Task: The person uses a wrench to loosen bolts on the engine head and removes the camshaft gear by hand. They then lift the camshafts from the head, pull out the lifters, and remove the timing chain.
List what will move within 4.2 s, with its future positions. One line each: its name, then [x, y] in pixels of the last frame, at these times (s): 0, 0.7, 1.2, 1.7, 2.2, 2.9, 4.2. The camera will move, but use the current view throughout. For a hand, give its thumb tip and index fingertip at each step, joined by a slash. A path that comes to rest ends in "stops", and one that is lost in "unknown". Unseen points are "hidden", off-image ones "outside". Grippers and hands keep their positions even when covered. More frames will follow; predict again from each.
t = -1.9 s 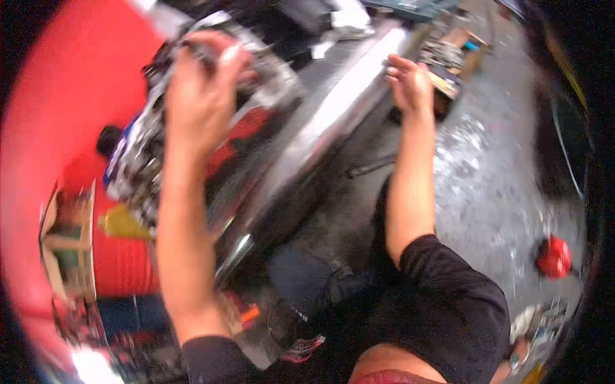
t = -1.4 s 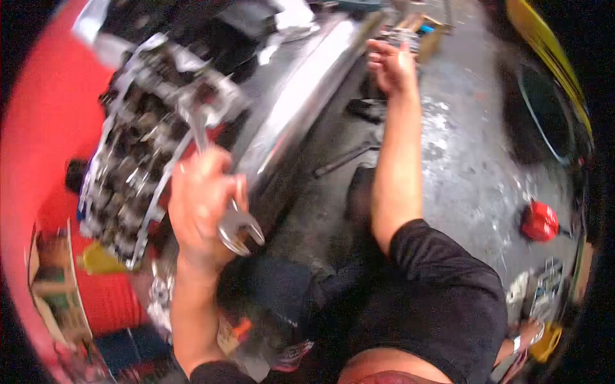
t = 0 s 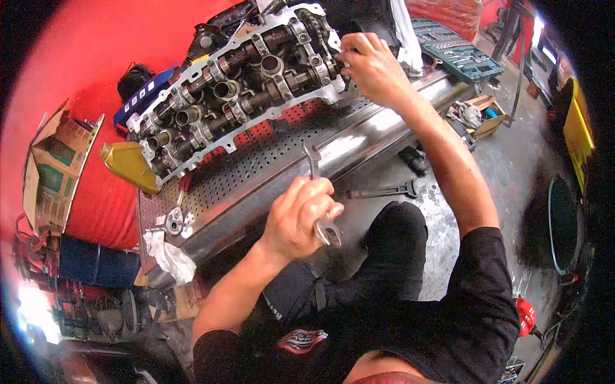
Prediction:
steel open-end wrench: [318, 192] [340, 49] [359, 91] [381, 180] [231, 223] [213, 193] [334, 46]
left hand: [339, 207]/[333, 200] [361, 47]/[350, 46] [373, 90]/[369, 85] [385, 211]/[395, 201] [224, 221]/[223, 217] [220, 193]/[211, 188] [352, 29]/[335, 27]
right hand: [348, 70]/[341, 56] [392, 111]/[396, 104] [416, 113]/[418, 107] [424, 106]/[426, 100] [338, 57]/[340, 53] [347, 70]/[333, 57] [380, 118]/[382, 110]

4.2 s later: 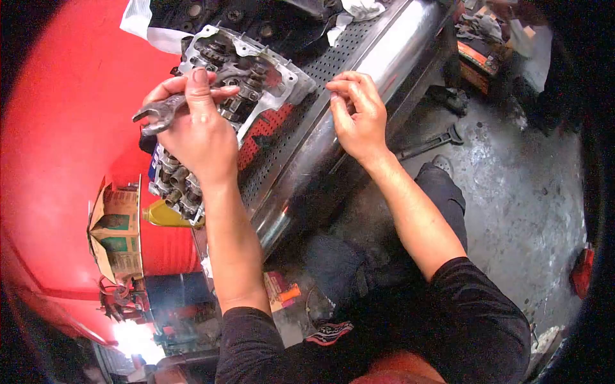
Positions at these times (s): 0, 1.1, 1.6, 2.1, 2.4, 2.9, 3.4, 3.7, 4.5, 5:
steel open-end wrench: [192, 98] [299, 141] [205, 101] [214, 106] [304, 178] [241, 206] hidden hidden hidden [242, 211]
left hand: [191, 70]/[184, 77] [314, 109]/[306, 108] [220, 71]/[209, 84] [226, 69]/[223, 82] [321, 180]/[310, 187] [241, 212]/[228, 202] [267, 73]/[255, 65] [269, 69]/[256, 62] [265, 77]/[253, 61] [213, 227]/[197, 219]
right hand: [336, 97]/[332, 88] [354, 87]/[350, 78] [357, 86]/[352, 77] [419, 56]/[427, 46] [521, 50]/[509, 36] [430, 4]/outside [411, 15]/[400, 8] [426, 17]/[420, 12] [450, 21]/[435, 11] [445, 8]/outside

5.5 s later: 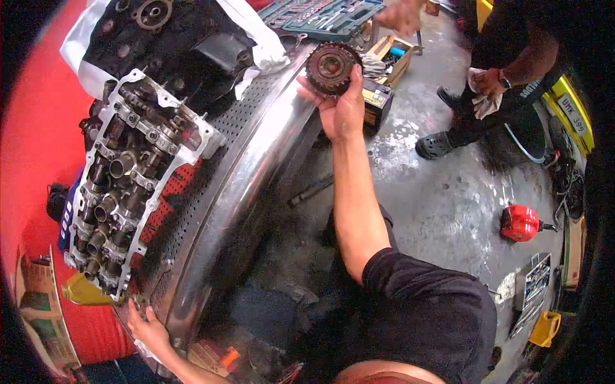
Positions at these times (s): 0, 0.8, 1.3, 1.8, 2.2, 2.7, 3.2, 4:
steel open-end wrench: [163, 279] [163, 279] [163, 279] [153, 279] [154, 289] [195, 269] [83, 170] [144, 136]
round toothed camshaft gear: [332, 67] [349, 64] [369, 60] hidden hidden hidden hidden hidden
left hand: [147, 314]/[129, 301] [148, 307]/[139, 297] [152, 310]/[143, 297] [152, 309]/[146, 303] [148, 318]/[152, 316] [193, 280]/[186, 270] [70, 133]/[68, 134] [173, 111]/[161, 107]
right hand: [360, 67]/[329, 57] [372, 69]/[347, 59] [386, 47]/[370, 40] [327, 64]/[325, 58] [177, 268]/[142, 242] [197, 265]/[181, 261] [153, 229]/[134, 193] [140, 208]/[128, 188]

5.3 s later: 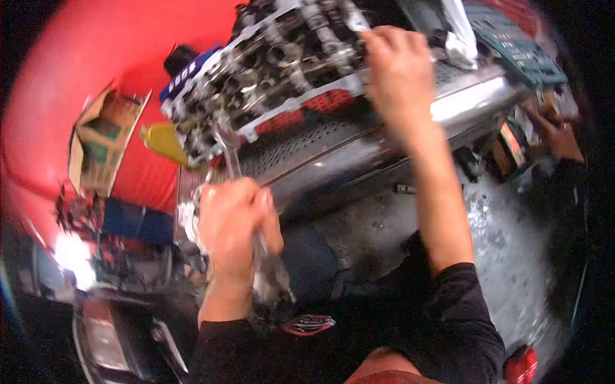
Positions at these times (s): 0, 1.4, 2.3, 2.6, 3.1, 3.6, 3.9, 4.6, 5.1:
steel open-end wrench: [245, 197] hidden hidden [216, 184] [253, 159] [394, 33] [371, 22] [401, 19] [408, 60]
left hand: [275, 190]/[268, 201] [238, 116]/[237, 112] [243, 114]/[241, 114] [245, 107]/[248, 106] [237, 105]/[238, 108] [243, 117]/[236, 110] stops
right hand: [377, 53]/[365, 33] [375, 60]/[360, 42] [358, 63]/[341, 44] [224, 211]/[217, 200] [208, 202]/[199, 191] outside outside outside [384, 70]/[411, 77]

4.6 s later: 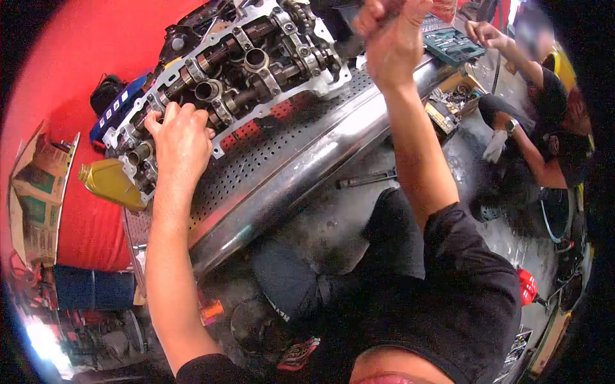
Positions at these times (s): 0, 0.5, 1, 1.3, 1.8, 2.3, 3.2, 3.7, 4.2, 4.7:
steel open-end wrench: [370, 27] [358, 61] [349, 48] [348, 53] [359, 55] [346, 47] [346, 82] [358, 81] [297, 200] [278, 233]
left hand: [207, 131]/[200, 125] [205, 130]/[199, 126] [202, 129]/[201, 124] [200, 125]/[201, 123] [202, 129]/[201, 123] [205, 130]/[200, 122] [206, 130]/[201, 124] [205, 132]/[199, 122] [340, 63]/[328, 48] [332, 57]/[322, 49]
right hand: outside [350, 69]/[370, 73] [352, 57]/[364, 53] [347, 66]/[353, 64] [362, 61]/[367, 64] [343, 43]/[351, 43] [351, 108]/[355, 97] [373, 99]/[373, 102] [314, 217]/[312, 212] [295, 236]/[286, 228]

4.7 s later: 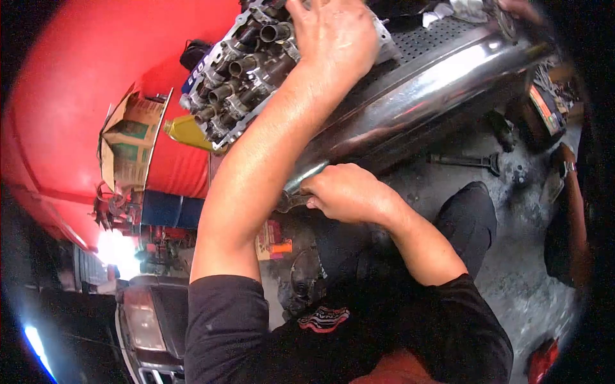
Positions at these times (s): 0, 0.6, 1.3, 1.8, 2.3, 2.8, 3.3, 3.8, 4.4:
steel open-end wrench: [303, 197] hidden hidden hidden [271, 145] stops
left hand: [356, 17]/[347, 9] [362, 13]/[353, 6] [355, 16]/[349, 10] [357, 14]/[349, 5] [394, 131]/[391, 115] [356, 126]/[350, 116] [327, 133]/[318, 130] [318, 142]/[313, 136] [311, 187]/[305, 182]
right hand: [316, 205]/[313, 195] [250, 168]/[247, 160] [261, 167]/[261, 151] [306, 57]/[323, 45] outside outside outside outside outside

